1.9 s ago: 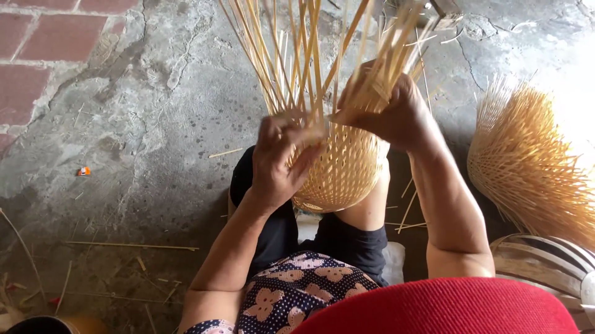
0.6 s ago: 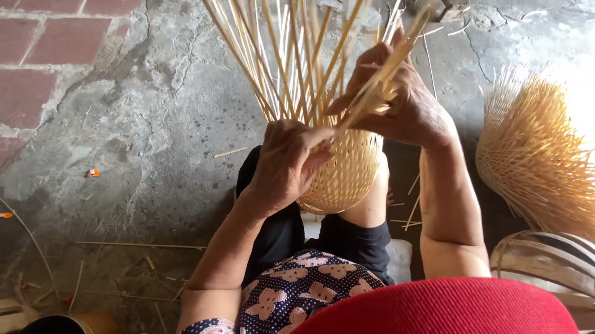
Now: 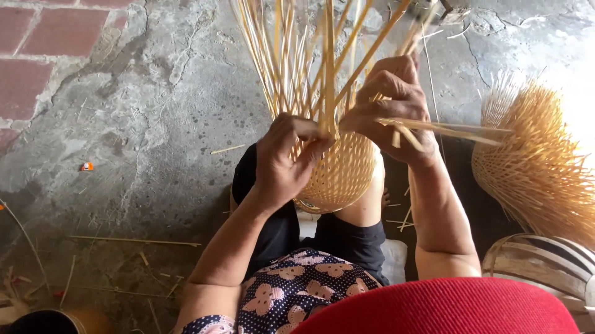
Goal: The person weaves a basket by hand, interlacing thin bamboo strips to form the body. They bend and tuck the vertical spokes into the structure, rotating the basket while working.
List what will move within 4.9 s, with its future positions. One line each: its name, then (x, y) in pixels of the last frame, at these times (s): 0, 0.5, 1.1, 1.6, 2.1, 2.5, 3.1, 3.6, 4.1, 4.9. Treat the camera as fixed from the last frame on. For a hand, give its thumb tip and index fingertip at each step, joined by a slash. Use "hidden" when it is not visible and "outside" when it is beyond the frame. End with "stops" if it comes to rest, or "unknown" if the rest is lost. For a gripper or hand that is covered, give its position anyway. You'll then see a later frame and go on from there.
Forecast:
left hand: (330, 143)/(325, 140) (332, 139)/(323, 135) (332, 144)/(324, 149) (333, 151)/(331, 154) (342, 146)/(331, 141) (334, 118)/(329, 79) (332, 131)/(329, 128) (335, 125)/(329, 117) (331, 132)/(331, 129) (318, 121)/(308, 104)
right hand: (344, 130)/(348, 123) (343, 134)/(351, 129) (348, 114)/(352, 109) (336, 123)/(359, 115) (339, 123)/(353, 107) (339, 115)/(353, 115) (348, 107)/(361, 104) (349, 107)/(362, 106) (332, 106)/(339, 100) (351, 102)/(359, 106)

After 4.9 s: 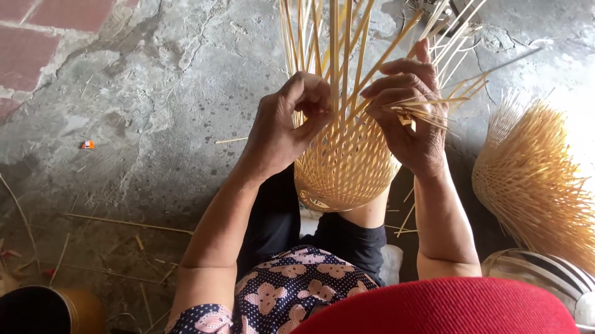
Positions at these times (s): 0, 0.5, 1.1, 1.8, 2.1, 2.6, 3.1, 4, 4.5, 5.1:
partly woven bamboo basket: (345, 150) (345, 149) (351, 158) (365, 157) (357, 154) (354, 155) (352, 154) (345, 152) (341, 148) (340, 148)
left hand: (332, 117)/(325, 99) (332, 122)/(331, 68) (344, 129)/(346, 126) (357, 148)/(364, 137) (349, 138)/(351, 128) (337, 141)/(336, 142) (340, 142)/(344, 146) (344, 137)/(334, 133) (333, 121)/(329, 88) (338, 113)/(341, 84)
right hand: (368, 100)/(376, 105) (361, 111)/(371, 115) (369, 97)/(368, 102) (370, 118)/(372, 103) (360, 118)/(365, 115) (346, 112)/(354, 106) (338, 114)/(359, 107) (350, 124)/(359, 121) (357, 109)/(366, 104) (355, 118)/(368, 108)

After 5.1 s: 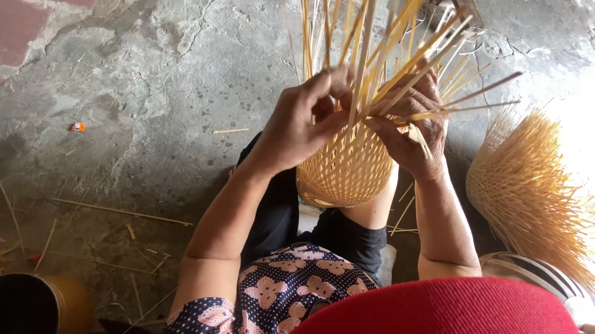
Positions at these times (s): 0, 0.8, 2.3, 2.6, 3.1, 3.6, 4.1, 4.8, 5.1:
partly woven bamboo basket: (347, 148) (353, 151) (358, 152) (351, 153) (360, 144) (359, 147) stops
left hand: (347, 112)/(352, 83) (340, 130)/(341, 108) (350, 131)/(356, 124) (348, 124)/(343, 113) (329, 128)/(325, 126) (338, 125)/(340, 91) (338, 123)/(332, 91) (349, 134)/(344, 123) (354, 134)/(349, 133)
right hand: (363, 118)/(377, 109) (356, 118)/(371, 113) (360, 103)/(362, 95) (357, 111)/(369, 107) (489, 107)/(480, 96) (376, 97)/(377, 103) (378, 100)/(376, 105) (379, 104)/(383, 103) (370, 104)/(373, 77)

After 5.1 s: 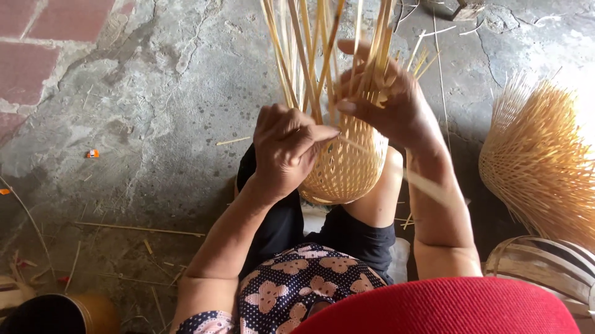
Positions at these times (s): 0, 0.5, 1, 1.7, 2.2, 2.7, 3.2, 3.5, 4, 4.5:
partly woven bamboo basket: (342, 148) (336, 150) (337, 146) (337, 149) (335, 147) (336, 147) (332, 147) (339, 147) (336, 132) (329, 143)
left hand: (335, 133)/(329, 132) (332, 129)/(325, 126) (324, 131)/(316, 114) (326, 130)/(321, 120) (330, 127)/(321, 121) (323, 121)/(311, 103) (316, 134)/(308, 127) (336, 135)/(336, 136) (301, 110)/(285, 82) (287, 126)/(285, 113)
right hand: (345, 102)/(345, 74) (343, 122)/(351, 113) (351, 96)/(353, 86) (343, 95)/(348, 92) (343, 107)/(347, 89) (344, 86)/(349, 77) (330, 98)/(344, 95) (377, 93)/(393, 79) (412, 103)/(421, 85) (383, 89)/(381, 83)

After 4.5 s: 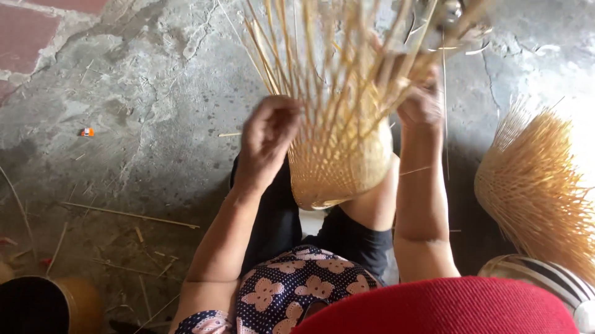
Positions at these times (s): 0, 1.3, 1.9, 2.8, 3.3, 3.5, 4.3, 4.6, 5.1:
left hand: (301, 119)/(300, 105) (311, 136)/(305, 124) (321, 140)/(306, 108) (331, 144)/(331, 147) (335, 147)/(339, 147) (334, 143)/(330, 140) (326, 143)/(323, 142) (329, 144)/(326, 145) (328, 143)/(320, 141)
right hand: (398, 90)/(395, 84) (348, 81)/(348, 66) (350, 82)/(348, 76) (330, 102)/(342, 82) (330, 121)/(353, 100) (332, 122)/(342, 111) (336, 118)/(345, 99) (340, 132)/(339, 116) (333, 129)/(341, 115)

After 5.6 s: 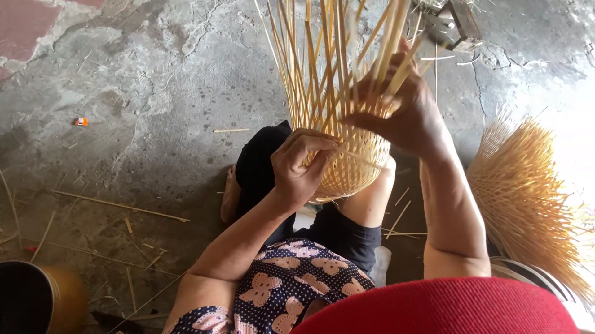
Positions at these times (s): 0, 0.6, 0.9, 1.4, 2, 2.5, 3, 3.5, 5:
left hand: (338, 145)/(330, 146) (344, 147)/(341, 151) (345, 144)/(334, 135) (331, 121)/(327, 107) (344, 121)/(345, 99) (337, 124)/(335, 119) (318, 108)/(311, 81) (313, 120)/(312, 115) (343, 139)/(341, 118)
right hand: (346, 125)/(361, 99) (330, 128)/(358, 106) (346, 133)/(351, 124) (358, 102)/(372, 100) (347, 108)/(363, 105) (349, 115)/(362, 106) (373, 105)/(381, 109) (402, 105)/(404, 99) (372, 110)/(376, 115)

